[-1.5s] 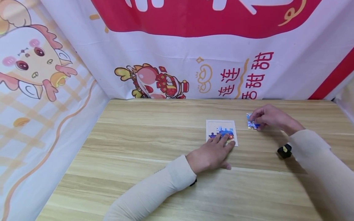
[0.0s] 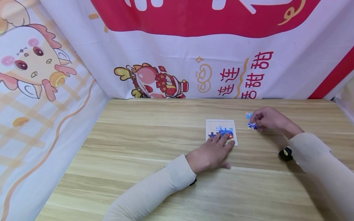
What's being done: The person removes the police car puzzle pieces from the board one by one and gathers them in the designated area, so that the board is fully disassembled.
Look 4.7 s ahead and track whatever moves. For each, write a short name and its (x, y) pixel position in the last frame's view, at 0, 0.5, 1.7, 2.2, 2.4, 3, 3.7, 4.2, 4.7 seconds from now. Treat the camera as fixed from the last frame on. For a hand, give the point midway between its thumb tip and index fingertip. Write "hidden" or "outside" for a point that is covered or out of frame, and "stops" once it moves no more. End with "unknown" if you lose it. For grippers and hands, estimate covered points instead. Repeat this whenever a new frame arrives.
blue and white center puzzle piece: (221, 131) (221, 131) (221, 132) (221, 132) (221, 132) (221, 130) (229, 127) (252, 123) (267, 124)
right hand: (251, 124) (240, 121) (219, 126) (219, 126) (218, 126) (219, 126) (227, 121) (251, 118) (266, 119)

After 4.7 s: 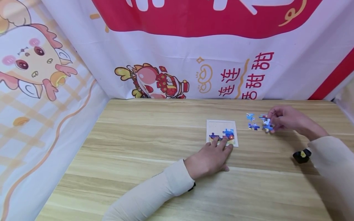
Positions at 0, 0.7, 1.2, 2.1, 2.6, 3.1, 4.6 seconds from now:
right hand: (266, 120) (265, 123) (266, 123) (266, 124) (262, 121) (235, 125) (225, 128)

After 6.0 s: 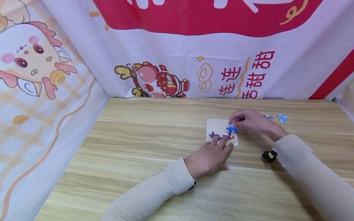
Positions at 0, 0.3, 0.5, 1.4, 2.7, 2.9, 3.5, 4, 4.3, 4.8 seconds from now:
bright blue edge puzzle piece: (232, 129) (246, 127) (255, 126) (284, 127) stops
right hand: (228, 125) (243, 122) (252, 121) (283, 122) (282, 124) (282, 124) (281, 124) (259, 120) (237, 122) (218, 127)

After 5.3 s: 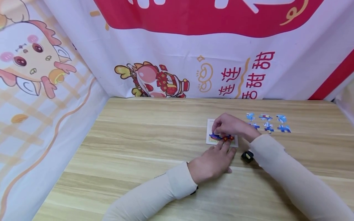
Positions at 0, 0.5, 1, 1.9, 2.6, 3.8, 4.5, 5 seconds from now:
purple and yellow corner puzzle piece: (213, 138) (214, 137) (214, 137) (219, 131) (250, 130) (255, 136) stops
right hand: (212, 132) (211, 132) (212, 132) (217, 125) (248, 126) (252, 133) (252, 134) (252, 131)

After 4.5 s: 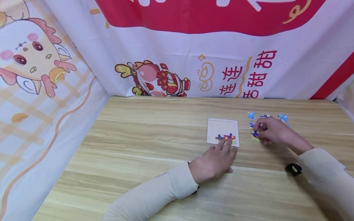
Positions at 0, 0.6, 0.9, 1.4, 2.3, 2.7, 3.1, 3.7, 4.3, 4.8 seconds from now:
blue, red and green edge puzzle piece: (223, 138) (223, 138) (223, 138) (223, 138) (223, 139) (223, 138) (222, 138) (249, 130) (272, 135) (273, 137)
right hand: (253, 134) (253, 131) (242, 126) (224, 128) (219, 132) (218, 134) (218, 133) (244, 126) (268, 131) (269, 134)

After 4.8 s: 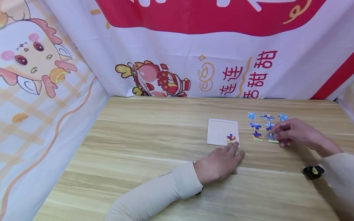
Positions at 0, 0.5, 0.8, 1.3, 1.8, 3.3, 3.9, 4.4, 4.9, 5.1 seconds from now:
right hand: (270, 134) (271, 134) (271, 134) (273, 136) (274, 136) (229, 133) stops

